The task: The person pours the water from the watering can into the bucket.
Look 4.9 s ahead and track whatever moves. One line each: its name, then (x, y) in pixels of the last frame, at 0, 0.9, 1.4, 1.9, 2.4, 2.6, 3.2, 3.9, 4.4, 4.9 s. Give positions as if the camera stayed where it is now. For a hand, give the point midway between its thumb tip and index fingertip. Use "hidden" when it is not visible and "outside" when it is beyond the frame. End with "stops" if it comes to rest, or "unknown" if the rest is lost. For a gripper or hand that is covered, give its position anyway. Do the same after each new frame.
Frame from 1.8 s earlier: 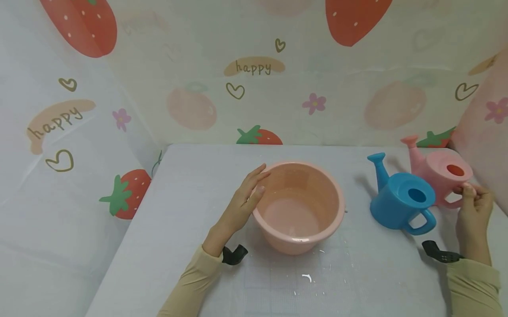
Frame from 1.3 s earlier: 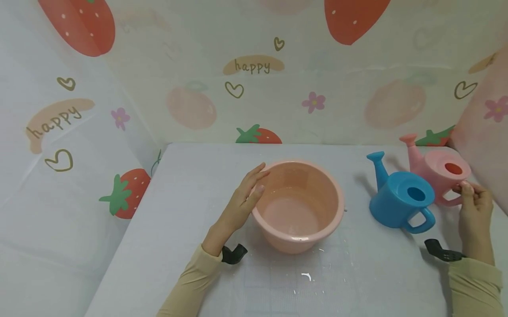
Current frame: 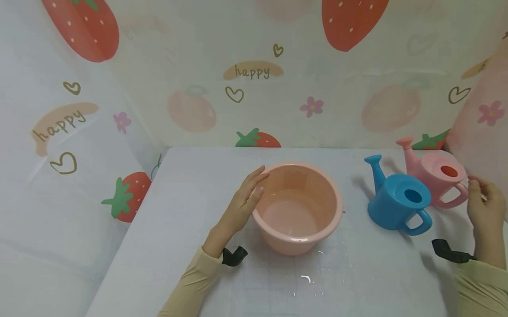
right hand: (455, 176) (443, 176) (431, 188) (419, 197) (408, 206) (401, 210) (398, 213) (402, 210) (401, 208) (407, 205)

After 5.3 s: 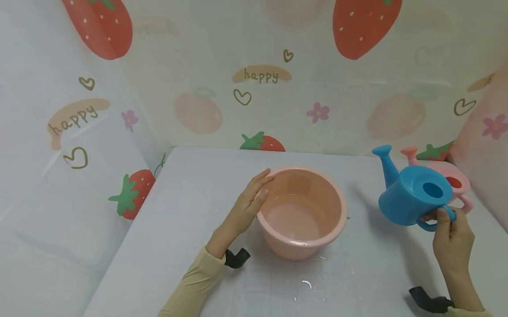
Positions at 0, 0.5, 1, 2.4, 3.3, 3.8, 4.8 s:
blue watering can: (414, 195) (413, 191) (413, 186) (392, 191) (387, 201) stops
right hand: (422, 206) (425, 200) (428, 194) (411, 189) (406, 194) stops

